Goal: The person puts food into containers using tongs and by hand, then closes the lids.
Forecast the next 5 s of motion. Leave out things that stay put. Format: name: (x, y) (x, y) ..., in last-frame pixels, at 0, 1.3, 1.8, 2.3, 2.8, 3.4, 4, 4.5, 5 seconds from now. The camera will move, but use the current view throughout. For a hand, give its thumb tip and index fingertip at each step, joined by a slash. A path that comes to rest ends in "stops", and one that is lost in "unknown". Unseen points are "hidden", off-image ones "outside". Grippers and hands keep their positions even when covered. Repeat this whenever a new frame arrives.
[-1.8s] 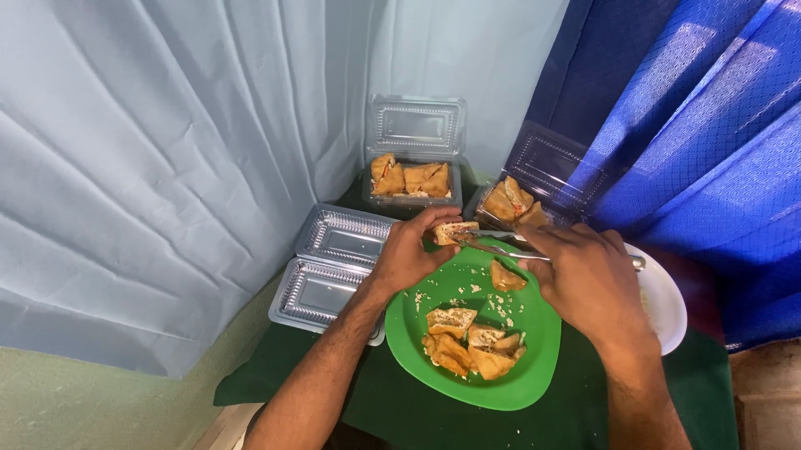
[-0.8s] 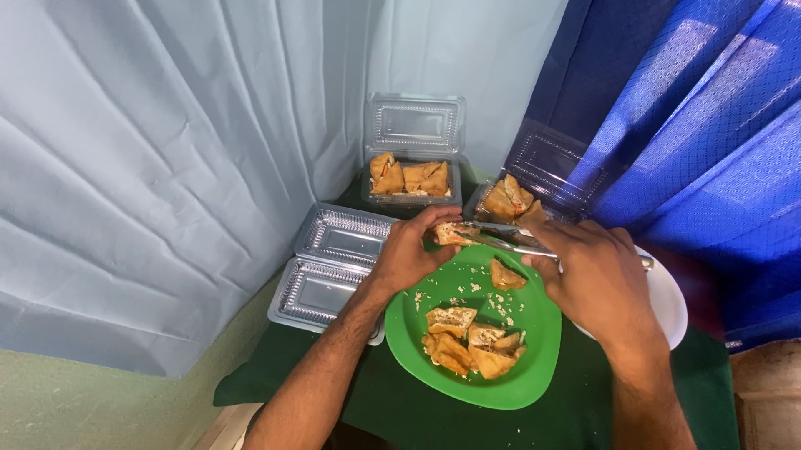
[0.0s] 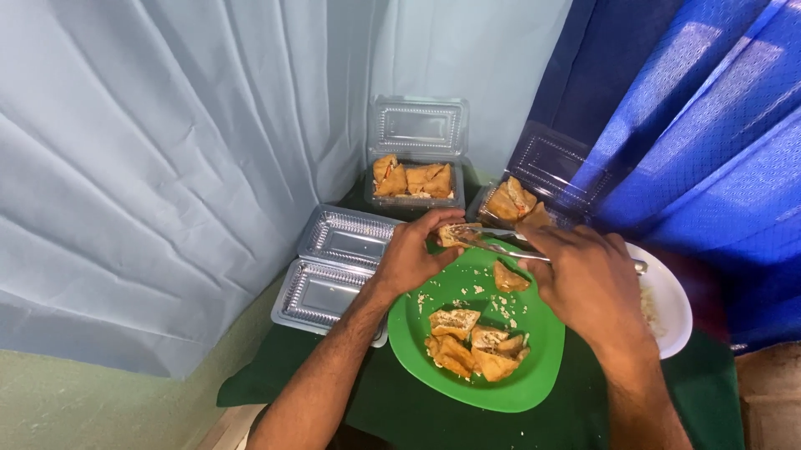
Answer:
metal tongs: (533, 246) (545, 245) (544, 246) (554, 245) (559, 243) (557, 243) (559, 245) (558, 246) (550, 247)
right hand: (526, 264)/(522, 235) (538, 265)/(529, 222) (539, 266)/(530, 225) (543, 262)/(534, 222) (550, 264)/(540, 223) (553, 263)/(539, 225) (552, 266)/(542, 228) (550, 266)/(542, 229) (542, 268)/(531, 230)

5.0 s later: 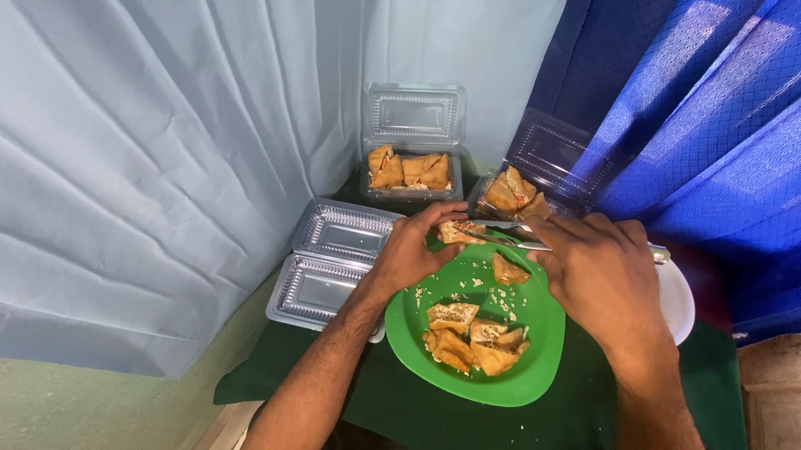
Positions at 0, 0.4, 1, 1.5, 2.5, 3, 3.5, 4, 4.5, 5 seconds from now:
metal tongs: (551, 240) (556, 239) (594, 229) (665, 271) (689, 304) (674, 319) (681, 310) (680, 298) (681, 297) (613, 280)
right hand: (543, 261)/(531, 222) (542, 261)/(536, 217) (582, 246)/(587, 203) (658, 285)/(665, 248) (675, 310)/(679, 283) (664, 330)/(662, 305) (662, 315)/(672, 290) (663, 301)/(674, 280) (663, 301)/(676, 281) (601, 292)/(606, 262)

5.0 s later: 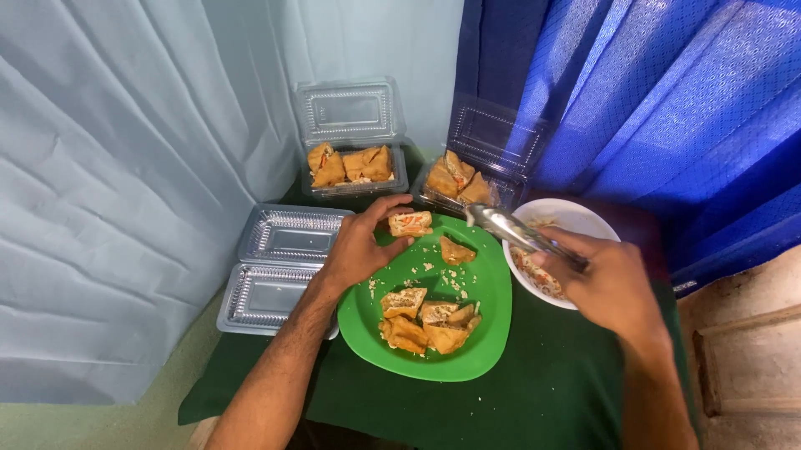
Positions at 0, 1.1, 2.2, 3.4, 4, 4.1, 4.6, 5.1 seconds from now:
metal tongs: (547, 246) (485, 238) (484, 236) (485, 236) (484, 237) (488, 236) (483, 236) (489, 235)
right hand: (536, 259)/(541, 230) (476, 247)/(480, 215) (481, 238)/(476, 225) (480, 239)/(477, 223) (478, 242)/(475, 223) (482, 240)/(479, 221) (474, 242)/(474, 223) (482, 241)/(479, 221)

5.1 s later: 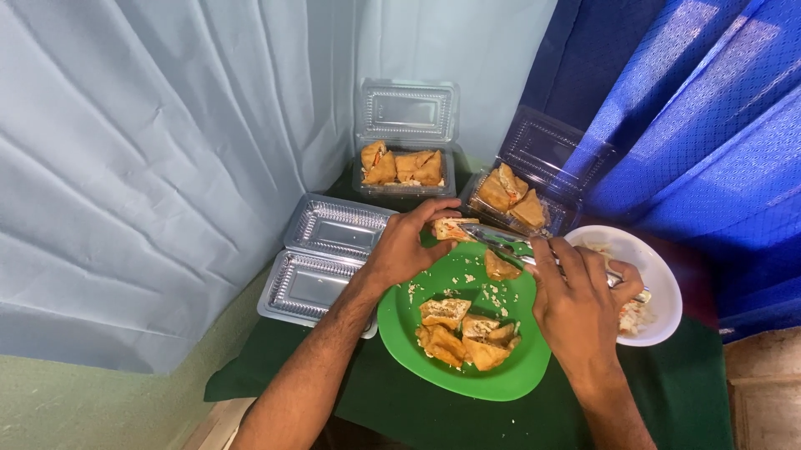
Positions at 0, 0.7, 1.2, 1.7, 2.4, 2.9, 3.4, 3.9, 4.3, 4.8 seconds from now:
metal tongs: (544, 256) (542, 255) (537, 258) (537, 259) (530, 258) (528, 260) (532, 257) (548, 255) (538, 255) (538, 255)
right hand: (535, 262)/(535, 241) (535, 262)/(535, 242) (531, 265)/(532, 245) (550, 279)/(529, 246) (548, 275)/(524, 245) (540, 279)/(517, 248) (553, 286)/(529, 246) (563, 279)/(542, 243) (556, 277)/(532, 244) (555, 278)/(532, 243)

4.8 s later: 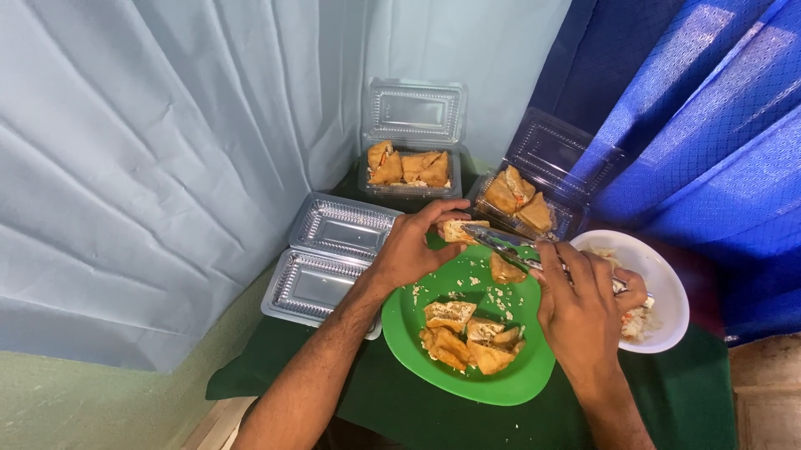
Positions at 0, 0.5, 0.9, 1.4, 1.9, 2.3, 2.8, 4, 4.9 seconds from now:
metal tongs: (546, 259) (541, 259) (557, 260) (557, 259) (548, 257) (542, 260) (540, 259) (501, 285) (498, 289)
stuffed fried tofu piece: (463, 231) (463, 231) (460, 229) (460, 227) (450, 215) (444, 212) (438, 215) (436, 210) (443, 216)
left hand: (464, 248)/(466, 202) (464, 250)/(467, 202) (464, 246)/(463, 201) (463, 245)/(463, 200) (455, 233)/(452, 195) (454, 233)/(447, 200) (457, 233)/(451, 196) (444, 226)/(441, 195) (450, 232)/(448, 201)
right hand: (562, 282)/(539, 247) (557, 283)/(536, 249) (573, 284)/(552, 245) (574, 285)/(548, 245) (542, 269)/(551, 240) (531, 273)/(546, 244) (533, 272)/(546, 243) (512, 302)/(502, 264) (492, 302)/(490, 275)

